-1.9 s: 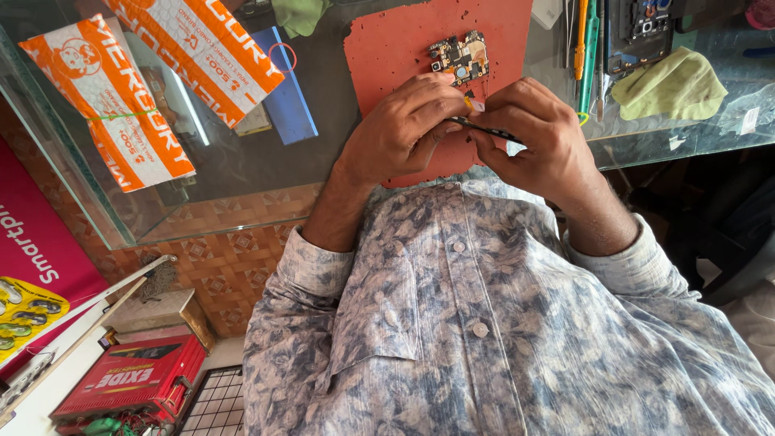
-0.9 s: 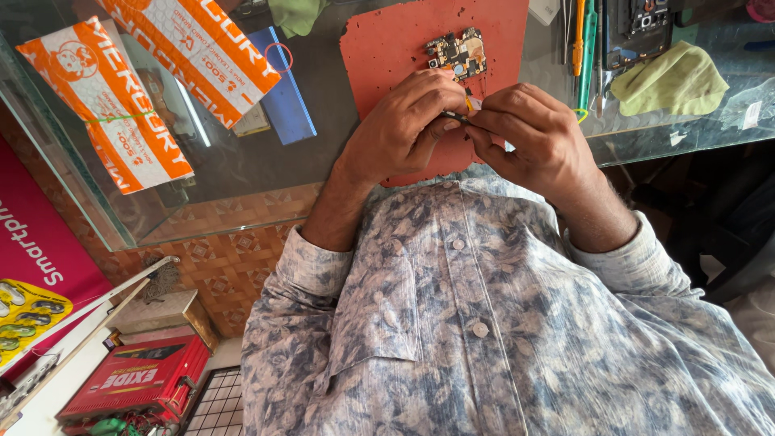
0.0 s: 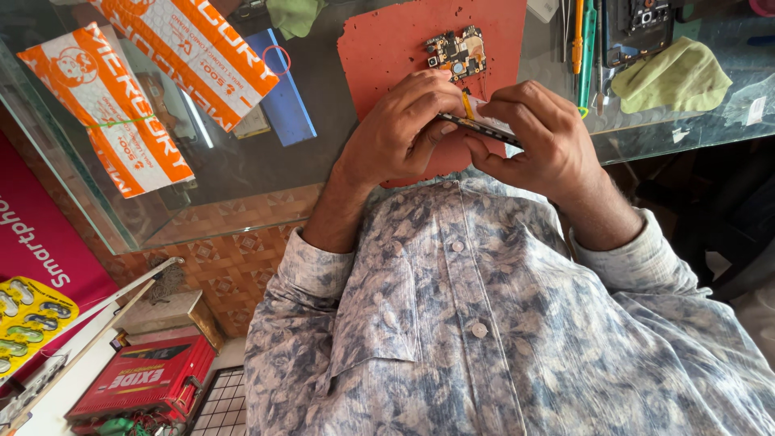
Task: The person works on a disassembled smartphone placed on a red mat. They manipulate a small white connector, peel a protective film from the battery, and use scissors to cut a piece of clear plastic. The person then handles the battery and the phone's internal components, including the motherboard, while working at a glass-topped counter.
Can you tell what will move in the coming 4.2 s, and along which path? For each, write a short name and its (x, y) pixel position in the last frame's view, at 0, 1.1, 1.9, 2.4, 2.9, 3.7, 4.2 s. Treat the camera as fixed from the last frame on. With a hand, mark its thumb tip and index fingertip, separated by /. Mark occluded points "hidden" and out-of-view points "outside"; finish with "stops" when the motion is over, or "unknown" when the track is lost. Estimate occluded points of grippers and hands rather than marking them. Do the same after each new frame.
opened smartphone chassis: (480, 128) (459, 124) (443, 95) (442, 100) (450, 123) (475, 146) (477, 147)
white and yellow phone battery: (487, 117) (483, 117) (473, 105) (459, 126) (456, 154) (482, 176) (480, 177)
phone motherboard: (457, 53) (457, 53) (512, 38) (507, 76) (506, 98) (545, 145) (544, 140)
left hand: (454, 127)/(461, 110) (454, 129)/(449, 117) (430, 102)/(419, 64) (430, 116)/(415, 64) (448, 137)/(432, 78) (471, 163)/(476, 120) (439, 133)/(463, 140)
right hand: (469, 140)/(484, 109) (497, 104)/(517, 57) (516, 50)/(522, 37) (510, 91)/(521, 77) (513, 112)/(530, 91) (467, 125)/(453, 72) (473, 127)/(465, 107)

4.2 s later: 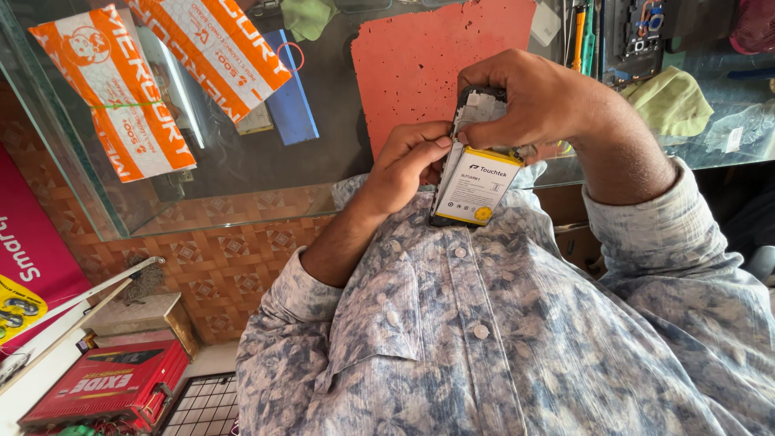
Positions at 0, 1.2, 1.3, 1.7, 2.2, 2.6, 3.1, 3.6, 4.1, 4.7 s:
opened smartphone chassis: (476, 157) (474, 162) (472, 161) (472, 162) (467, 145) (451, 136) (444, 131) (438, 127) (447, 136) (442, 142)
white and yellow phone battery: (477, 187) (477, 189) (476, 189) (476, 190) (468, 172) (453, 160) (447, 152) (444, 152) (451, 163) (441, 163)
phone motherboard: (541, 153) (523, 170) (523, 170) (523, 170) (523, 170) (523, 170) (521, 170) (553, 104) (541, 101) (543, 101)
left hand: (440, 141)/(462, 149) (431, 143)/(460, 150) (435, 146)/(463, 152) (441, 147)/(462, 156) (424, 127)/(456, 128) (434, 128)/(447, 122) (423, 118)/(439, 113) (411, 114)/(430, 107) (434, 120)/(447, 112) (431, 120)/(446, 114)
right hand: (474, 137)/(466, 118) (478, 141)/(465, 96) (474, 140)/(464, 100) (472, 140)/(467, 121) (540, 34)/(491, 46) (533, 184)/(549, 150) (518, 178)/(530, 144) (571, 125)/(572, 107) (545, 109)/(573, 50) (546, 120)/(566, 90)

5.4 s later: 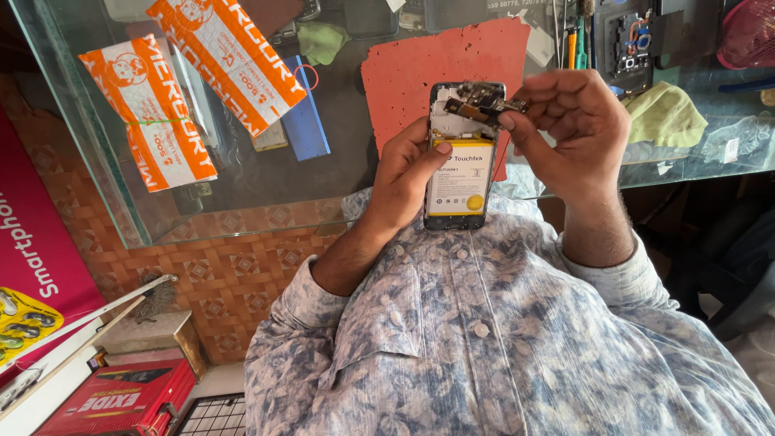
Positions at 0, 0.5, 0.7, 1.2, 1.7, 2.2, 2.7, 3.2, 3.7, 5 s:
opened smartphone chassis: (461, 156) (466, 163) (468, 163) (468, 167) (472, 169) (479, 172) (478, 177) (474, 171) stops
white and yellow phone battery: (460, 178) (464, 185) (465, 186) (465, 189) (471, 194) (479, 196) (474, 202) stops
phone motherboard: (484, 107) (482, 118) (480, 122) (479, 127) (483, 134) (491, 139) (484, 147) (484, 137) stops
left hand: (445, 149)/(462, 127) (453, 163)/(466, 134) (456, 166)/(470, 138) (458, 169)/(469, 142) (456, 170)/(472, 151) (471, 171)/(472, 172) (455, 163)/(470, 170) (456, 157)/(468, 167) (464, 177)/(472, 170) (468, 172)/(473, 159)
right hand: (510, 115)/(533, 85) (517, 118)/(530, 103) (517, 121)/(527, 105) (514, 127)/(524, 109) (509, 131)/(522, 116) (508, 134)/(529, 119) (516, 145)/(519, 124) (500, 161)/(504, 143) (487, 169)/(500, 144) (501, 174)/(502, 148)

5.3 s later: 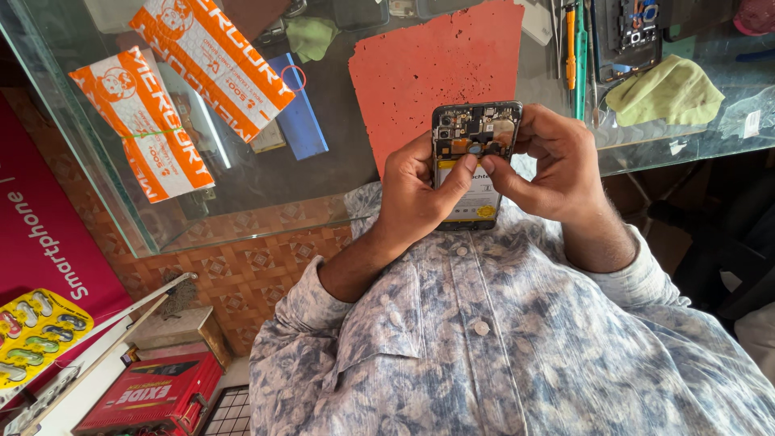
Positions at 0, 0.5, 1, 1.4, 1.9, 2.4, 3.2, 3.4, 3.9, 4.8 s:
opened smartphone chassis: (471, 165) (477, 161) (485, 161) (479, 160) (485, 158) (488, 154) (472, 153) (472, 150) (439, 116) (456, 101)
white and yellow phone battery: (470, 190) (477, 189) (480, 186) (479, 186) (483, 182) (485, 179) (473, 182) (474, 178) (452, 140) (457, 127)
phone motherboard: (476, 131) (483, 133) (491, 137) (483, 133) (491, 134) (494, 130) (470, 115) (471, 112) (422, 73) (464, 60)
left hand: (471, 161)/(474, 149) (476, 171)/(482, 153) (484, 175)/(484, 155) (476, 167)/(480, 148) (484, 171)/(482, 149) (479, 173)/(480, 153) (458, 155)/(472, 140) (455, 149)/(469, 140) (413, 108)/(426, 94) (434, 82)/(437, 73)
right hand: (488, 162)/(492, 132) (494, 157)/(500, 128) (494, 163)/(508, 138) (494, 161)/(491, 125) (497, 157)/(501, 145) (482, 159)/(497, 132) (525, 143)/(509, 103) (505, 132)/(501, 102) (509, 145)/(505, 116) (446, 163)/(458, 142)

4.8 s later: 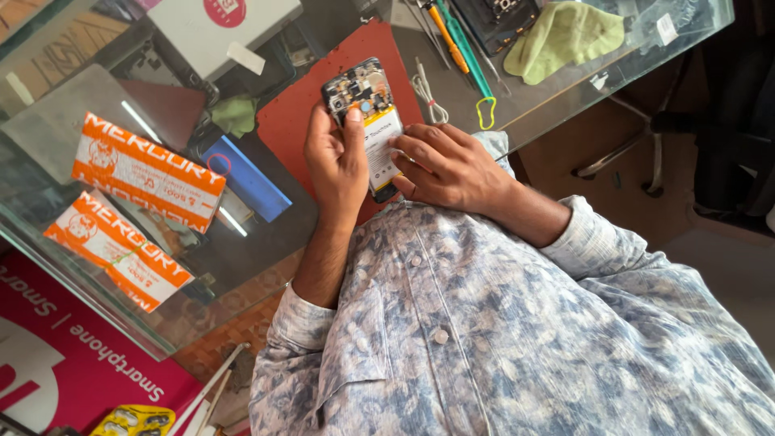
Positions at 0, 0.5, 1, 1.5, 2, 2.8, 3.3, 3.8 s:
opened smartphone chassis: (369, 128) (357, 123) (375, 113) (360, 124) (341, 121) (347, 130) stops
white and yellow phone battery: (383, 149) (371, 143) (387, 111) (404, 120) (425, 112) (433, 112) (376, 109) (379, 109)
phone motherboard: (357, 92) (342, 98) (370, 91) (343, 89) (309, 97) (311, 112) stops
left hand: (355, 113)/(356, 103) (347, 117)/(328, 123) (377, 109)/(353, 112) (350, 106)/(329, 115) (315, 113)/(290, 90) (304, 128)/(283, 107) (301, 130)/(279, 118) (491, 116)/(489, 92)
right hand: (396, 179)/(397, 157) (394, 169)/(387, 116) (396, 186)/(394, 108) (405, 132)/(404, 111) (438, 116)/(419, 96) (433, 116)/(421, 95) (388, 138)/(386, 96) (552, 97)/(579, 66)

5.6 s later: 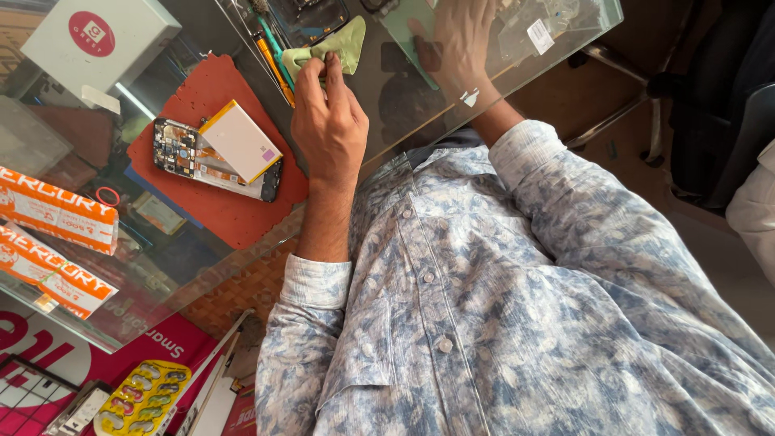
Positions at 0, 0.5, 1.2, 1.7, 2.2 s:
left hand: (333, 72)/(330, 49) (330, 71)/(325, 45) (340, 105)/(344, 69) (447, 159)/(433, 127) (470, 50)/outside

